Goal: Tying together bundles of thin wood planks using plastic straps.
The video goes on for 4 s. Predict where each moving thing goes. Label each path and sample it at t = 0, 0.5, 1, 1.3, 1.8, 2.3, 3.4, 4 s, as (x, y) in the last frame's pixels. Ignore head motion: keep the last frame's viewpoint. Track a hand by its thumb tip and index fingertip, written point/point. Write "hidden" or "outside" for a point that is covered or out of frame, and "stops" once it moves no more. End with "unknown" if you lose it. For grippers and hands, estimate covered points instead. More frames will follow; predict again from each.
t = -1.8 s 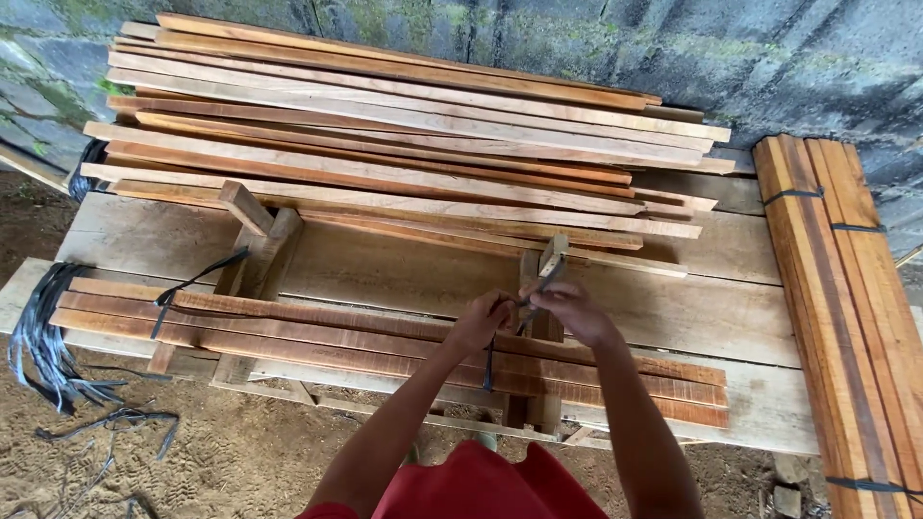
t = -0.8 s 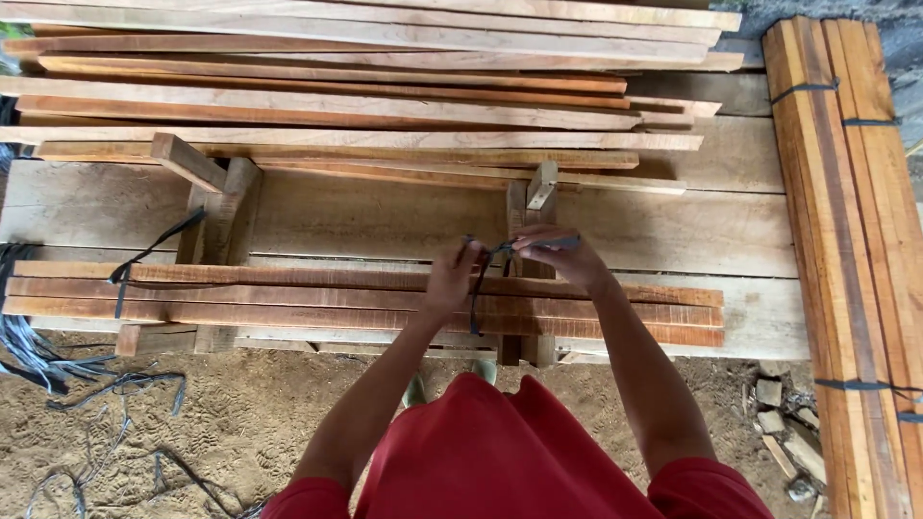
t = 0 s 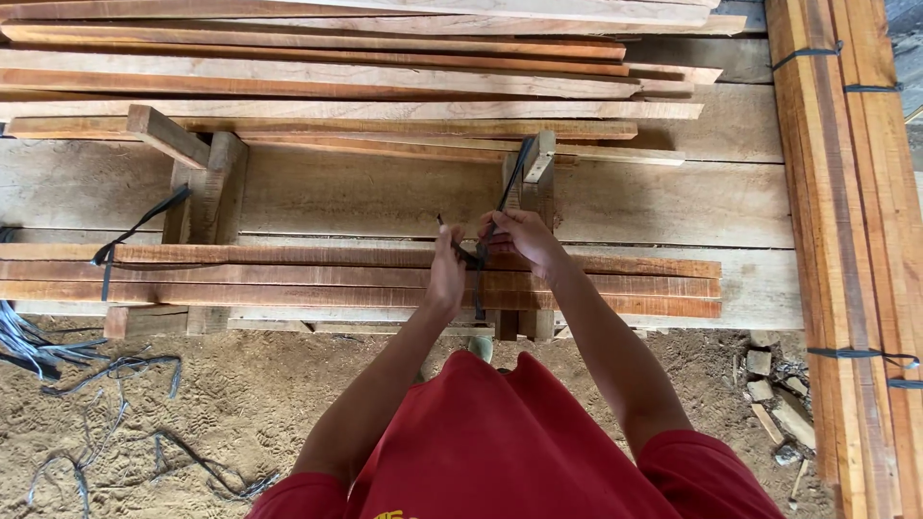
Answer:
left hand: (442, 226)/(458, 225) (472, 226)/(485, 225) (474, 263)/(474, 292) (479, 270)/(490, 261) (478, 251)/(487, 281) (471, 252)/(472, 279) (469, 228)/(473, 233) (468, 235)/(469, 263)
right hand: (494, 212)/(483, 220) (505, 187)/(495, 194) (515, 182)/(511, 193) (483, 188)/(485, 209) (458, 212)/(471, 221) (461, 204)/(471, 218) (488, 203)/(485, 212) (479, 193)/(478, 213)

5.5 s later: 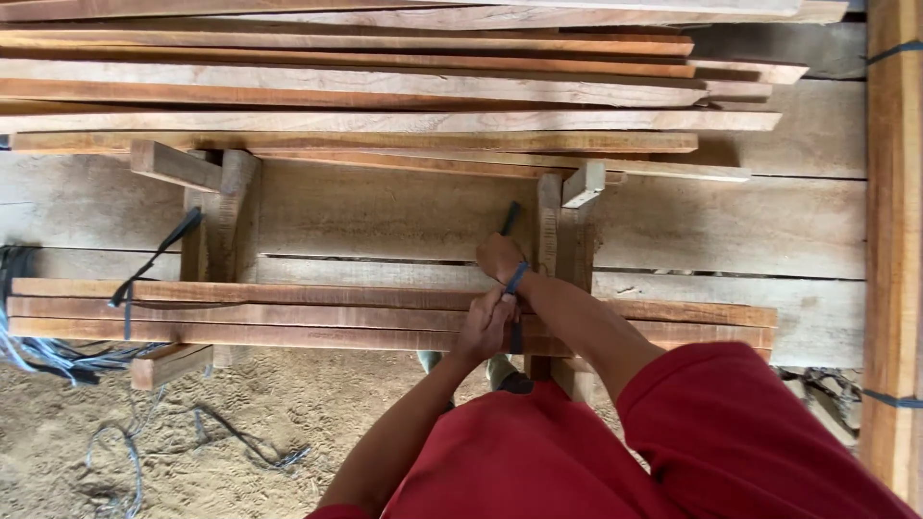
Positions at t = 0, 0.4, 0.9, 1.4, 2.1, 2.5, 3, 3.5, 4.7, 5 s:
black plastic strap: (515, 288) (510, 284) (509, 314) (514, 317) (523, 312) (517, 319) (511, 311) (509, 314) (512, 301) (504, 293)
left hand: (507, 289)/(516, 317) (501, 289)/(505, 314) (475, 278)/(490, 281) (508, 289)/(511, 299) (522, 298)/(520, 288) (522, 298)/(518, 288) (513, 293)/(510, 285) (503, 295)/(495, 288) (507, 310)/(499, 321) (507, 314)/(503, 326)
right hand: (476, 246)/(490, 258) (493, 214)/(511, 219) (523, 297)/(514, 301) (530, 290)/(519, 293) (541, 267)/(527, 281) (516, 275)/(524, 246) (519, 301)/(516, 288) (515, 298)/(510, 290) (498, 252)/(514, 256) (494, 235)/(505, 243)

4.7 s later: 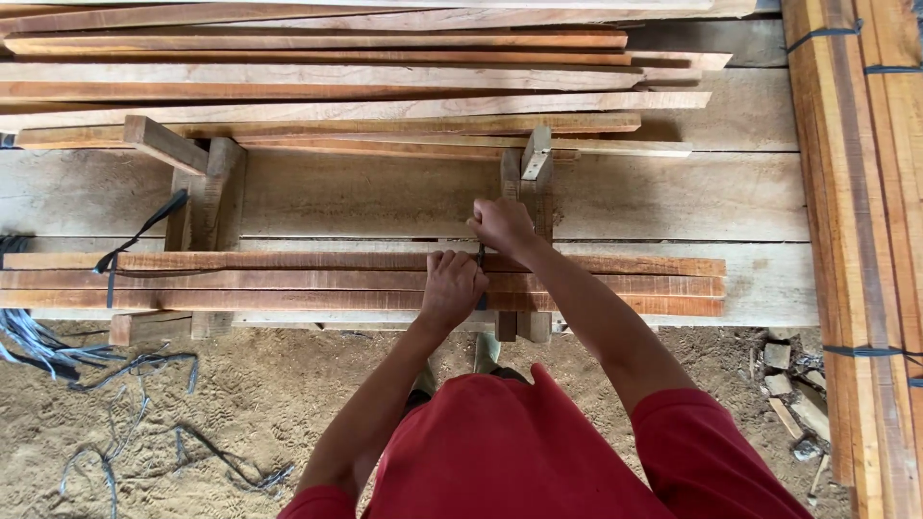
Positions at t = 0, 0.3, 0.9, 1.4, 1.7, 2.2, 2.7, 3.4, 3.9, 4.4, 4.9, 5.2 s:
bundle of thin wood planks: (361, 281) (361, 281) (361, 281) (389, 275) (380, 278) (353, 283) (361, 277) (366, 259) (375, 242) (379, 241) (373, 201) (370, 201)
black plastic strap: (482, 257) (475, 252) (481, 262) (497, 265) (494, 265) (473, 268) (484, 263) (491, 226) (499, 234) (506, 240) (510, 201) (495, 194)
left hand: (478, 268)/(472, 280) (480, 274)/(476, 286) (485, 276)/(473, 284) (369, 263)/(368, 253) (344, 256)/(335, 256) (268, 289)/(250, 254) (282, 311)/(276, 255) (280, 293)/(289, 238) (304, 277)/(274, 225) (327, 263)/(322, 223) (304, 222)/(292, 183) (305, 222)/(292, 182)
right hand: (471, 221)/(486, 224) (467, 207)/(478, 216) (466, 225)/(468, 209) (358, 257)/(381, 256) (373, 269)/(394, 254) (423, 303)/(440, 250) (426, 308)/(432, 251) (437, 280)/(448, 240) (436, 265)/(456, 222) (425, 269)/(429, 219) (438, 231)/(449, 185) (425, 228)/(433, 185)

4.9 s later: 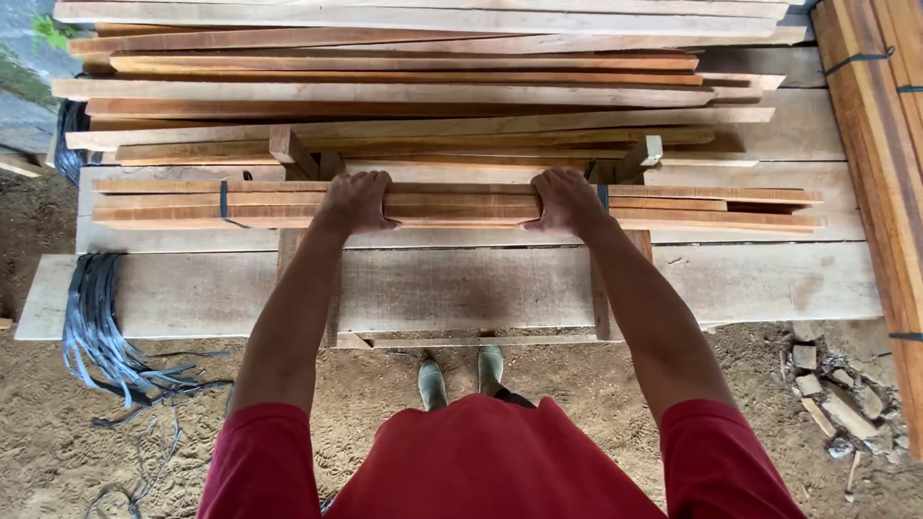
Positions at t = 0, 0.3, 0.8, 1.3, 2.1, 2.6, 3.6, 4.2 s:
bundle of thin wood planks: (456, 205) (453, 200) (447, 195) (451, 196) (459, 198) (467, 199) (490, 198) (491, 198)
black plastic strap: (603, 196) (591, 189) (588, 191) (575, 208) (554, 237) (561, 239) (563, 244) (567, 245)
left hand: (390, 226)/(380, 188) (390, 225)/(382, 187) (460, 221)/(460, 178) (395, 223)/(409, 172) (396, 224)/(406, 176) (401, 224)/(401, 175) (592, 223)/(599, 174) (597, 222)/(605, 177)
right hand: (527, 229)/(536, 186) (517, 226)/(526, 184) (464, 225)/(475, 179) (568, 223)/(565, 173) (562, 222)/(564, 174) (563, 221)/(562, 174) (681, 222)/(669, 170) (679, 224)/(675, 174)

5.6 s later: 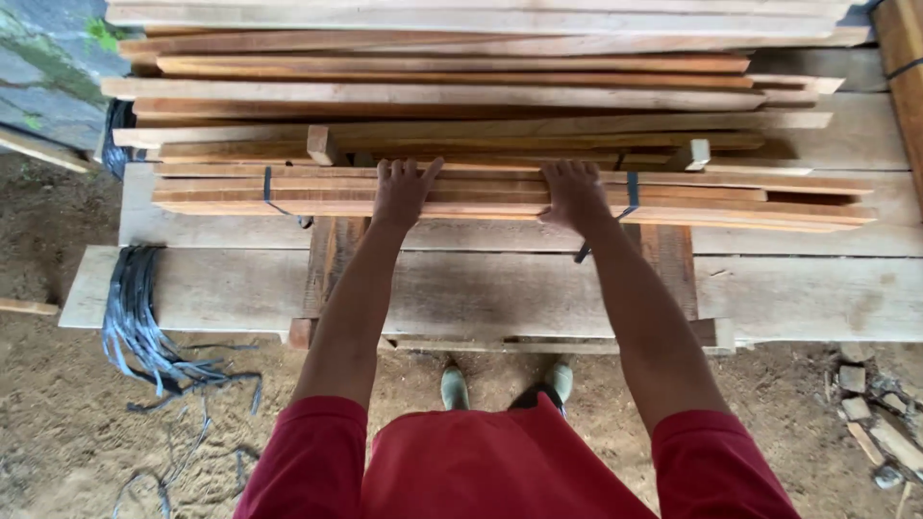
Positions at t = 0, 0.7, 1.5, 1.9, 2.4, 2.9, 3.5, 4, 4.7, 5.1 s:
bundle of thin wood planks: (498, 196) (463, 194) (455, 202) (454, 194) (447, 198) (444, 194) (462, 199) (482, 189) (479, 194) (486, 217)
black plastic strap: (632, 192) (620, 191) (582, 195) (564, 188) (551, 193) (545, 189) (578, 196) (622, 184) (620, 192) (621, 211)
left hand: (411, 197)/(442, 157) (409, 211)/(417, 173) (332, 227)/(344, 182) (225, 218)/(227, 165) (223, 222)/(227, 178) (222, 218)/(214, 177) (278, 224)/(259, 159) (382, 223)/(394, 161) (422, 216)/(423, 173) (420, 233)/(421, 196)
right hand: (543, 219)/(544, 171) (529, 219)/(536, 171) (395, 229)/(396, 172) (336, 218)/(331, 166) (329, 219)/(333, 172) (332, 215)/(331, 170) (363, 220)/(340, 165) (533, 216)/(526, 159) (544, 219)/(545, 174) (546, 235)/(546, 195)

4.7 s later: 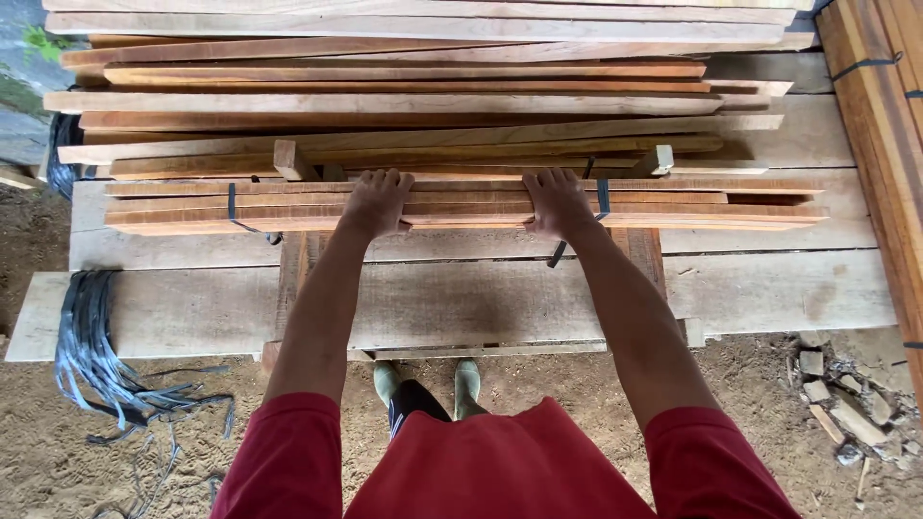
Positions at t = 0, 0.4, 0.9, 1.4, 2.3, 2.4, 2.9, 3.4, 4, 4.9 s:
bundle of thin wood planks: (461, 205) (470, 228) (468, 237) (470, 207) (465, 210) (467, 210) (464, 212) (470, 208) (473, 210) (463, 205)
black plastic strap: (603, 198) (604, 217) (606, 221) (595, 197) (591, 211) (591, 208) (589, 198) (591, 200) (594, 206) (604, 177)
left hand: (404, 229)/(402, 185) (402, 247)/(402, 209) (406, 266)/(405, 213) (405, 227)/(384, 178) (405, 243)/(429, 187) (396, 248)/(414, 186) (392, 250)/(409, 187) (393, 221)/(405, 190) (386, 235)/(408, 191) (405, 242)/(398, 188)
right hand: (529, 227)/(527, 182) (532, 244)/(529, 204) (535, 268)/(525, 211) (528, 249)/(534, 178) (524, 238)/(511, 181) (541, 240)/(530, 182) (546, 243)/(533, 183) (545, 238)/(535, 193) (555, 232)/(543, 189) (543, 229)/(546, 178)

